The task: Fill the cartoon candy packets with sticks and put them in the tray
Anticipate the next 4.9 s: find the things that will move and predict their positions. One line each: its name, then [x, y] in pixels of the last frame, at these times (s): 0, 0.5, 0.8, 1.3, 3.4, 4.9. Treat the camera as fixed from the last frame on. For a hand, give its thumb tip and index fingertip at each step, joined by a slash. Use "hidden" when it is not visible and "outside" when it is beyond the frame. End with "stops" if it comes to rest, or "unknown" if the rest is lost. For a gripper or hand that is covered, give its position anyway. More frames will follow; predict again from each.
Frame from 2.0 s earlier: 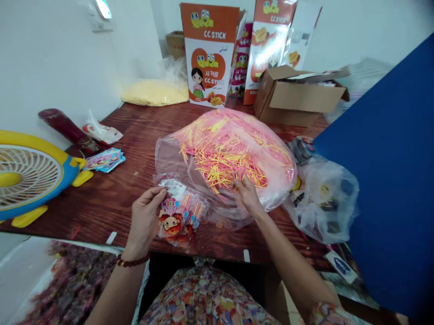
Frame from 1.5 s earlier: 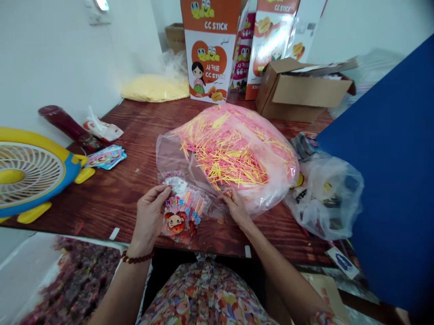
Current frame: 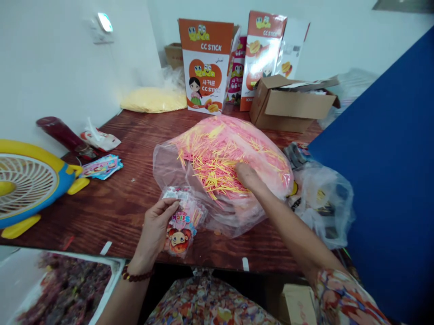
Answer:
cartoon candy packet: [180, 229] [181, 230] [183, 229] [185, 229] [191, 228] [187, 211]
bunch of pink and yellow sticks: [238, 179] [241, 171] [242, 166] [223, 203] hidden [191, 196]
left hand: [179, 204]/[176, 202] [180, 206]/[178, 203] [184, 206]/[182, 204] [186, 208]/[184, 206] [198, 209]/[202, 211] [187, 192]/[191, 190]
right hand: [239, 169]/[235, 170] [239, 171]/[235, 171] [240, 166]/[238, 170] [219, 203]/[218, 206] unknown

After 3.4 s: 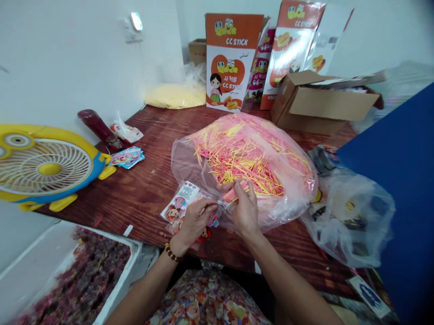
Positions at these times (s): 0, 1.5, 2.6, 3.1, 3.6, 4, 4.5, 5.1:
cartoon candy packet: [207, 223] [205, 206] [198, 223] [201, 224] [201, 222] [197, 224] [196, 224] [199, 217]
stack of filled candy packets: [203, 233] [203, 233] [203, 233] [203, 233] [200, 228] [196, 227] [196, 226] [198, 220]
bunch of pink and yellow sticks: hidden [210, 192] [201, 206] hidden hidden hidden hidden hidden
left hand: [215, 206]/[218, 208] [206, 187]/[209, 186] [191, 212]/[190, 202] [195, 216]/[193, 202] [197, 219]/[195, 206] [196, 225]/[194, 208] [195, 226]/[184, 203] [190, 223]/[186, 203]

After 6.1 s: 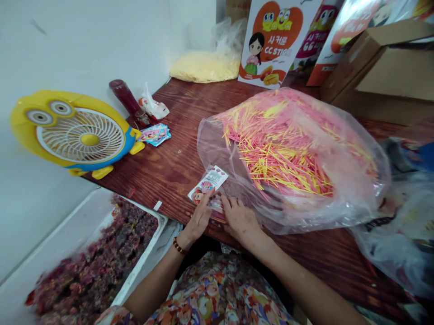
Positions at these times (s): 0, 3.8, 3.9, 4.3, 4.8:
cartoon candy packet: hidden [206, 186] [206, 186] [211, 186] [222, 207]
left hand: [211, 206]/[215, 188] [114, 193]/[114, 192] unknown
right hand: [230, 221]/[221, 197] [157, 211]/[153, 207] [172, 210]/[167, 206] [230, 217]/[221, 212] [247, 188]/[242, 184]

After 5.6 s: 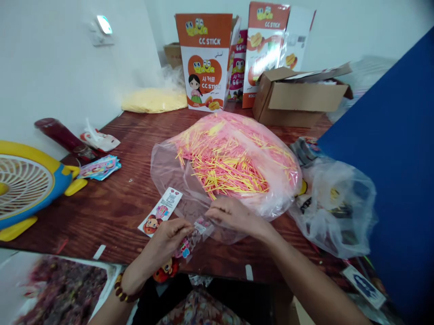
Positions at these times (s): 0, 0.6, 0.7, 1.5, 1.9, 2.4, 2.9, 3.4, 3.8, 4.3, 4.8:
cartoon candy packet: [184, 247] [193, 258] [194, 259] [188, 266] [186, 266] [175, 259] [171, 260] [179, 254] [181, 250] [183, 232] [178, 222]
bunch of pink and yellow sticks: hidden hidden hidden hidden [242, 177] [212, 191] [204, 206] [207, 201] [204, 206] [187, 214] [182, 208]
left hand: [192, 227]/[190, 238] [199, 237]/[198, 249] [199, 237]/[199, 249] [191, 244]/[194, 253] [188, 243]/[190, 253] [175, 236]/[180, 239] [170, 235]/[175, 237] [182, 231]/[185, 236] [183, 228]/[188, 231] [184, 216]/[188, 217] [172, 206]/[180, 205]
right hand: [210, 208]/[217, 216] [238, 181]/[239, 179] [239, 181]/[239, 179] [238, 175]/[243, 180] [239, 173]/[241, 178] [209, 190]/[208, 192] [196, 211]/[194, 210] [203, 195]/[203, 193] [199, 204]/[197, 203] [188, 204]/[180, 198] [191, 203]/[188, 205]

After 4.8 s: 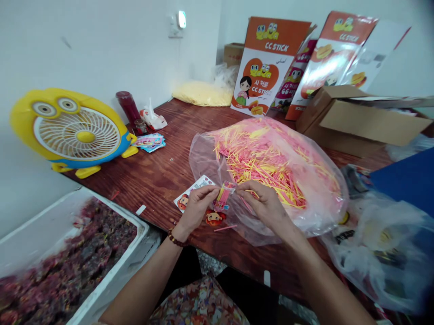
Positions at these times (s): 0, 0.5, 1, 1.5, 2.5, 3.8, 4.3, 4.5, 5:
cartoon candy packet: [219, 207] [214, 209] [208, 210] [213, 215] stops
bunch of pink and yellow sticks: [222, 196] [220, 194] [214, 197] [218, 204] stops
bunch of pink and yellow sticks: hidden hidden hidden hidden hidden hidden [297, 180] [270, 192] [245, 206]
single pink stick: [224, 228] [224, 228] [220, 231] [251, 197] hidden hidden hidden hidden hidden
left hand: [219, 191]/[223, 192] [219, 196]/[221, 192] [217, 204]/[209, 207] [213, 209]/[212, 207] [197, 190]/[193, 184] [189, 183]/[190, 182] [186, 179]/[185, 179] [186, 179]/[185, 177] [188, 183]/[185, 181]
right hand: [240, 193]/[235, 195] [233, 188]/[232, 191] [228, 223]/[224, 223] [255, 205]/[250, 203] [289, 197]/[287, 197] [283, 193]/[278, 195] [290, 181]/[287, 181] [264, 192]/[261, 191] [239, 208]/[238, 207]

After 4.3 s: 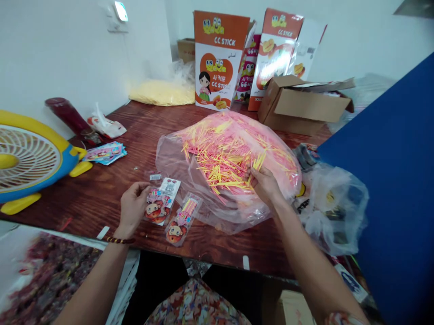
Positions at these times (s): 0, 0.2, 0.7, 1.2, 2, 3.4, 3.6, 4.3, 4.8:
cartoon candy packet: [155, 200] [154, 200] [154, 204] [154, 207] [171, 227] [192, 211] [191, 205] [183, 220] [182, 220]
bunch of pink and yellow sticks: [256, 166] [235, 182] [217, 201] [214, 203] [193, 194] [199, 197] [197, 195] [189, 207] [189, 207]
left hand: [151, 188]/[151, 187] [149, 187]/[149, 185] [150, 191]/[149, 189] [156, 192]/[154, 190] [184, 208]/[180, 217] [194, 196]/[195, 198] [189, 195]/[193, 197] [180, 201]/[184, 200] [166, 192]/[158, 189]
right hand: [250, 168]/[249, 169] [228, 184]/[227, 183] [210, 204]/[210, 204] [211, 205]/[208, 206] [188, 198]/[193, 204] [199, 197]/[194, 182] [203, 195]/[204, 197] [198, 200]/[199, 207] [257, 173]/[253, 175]

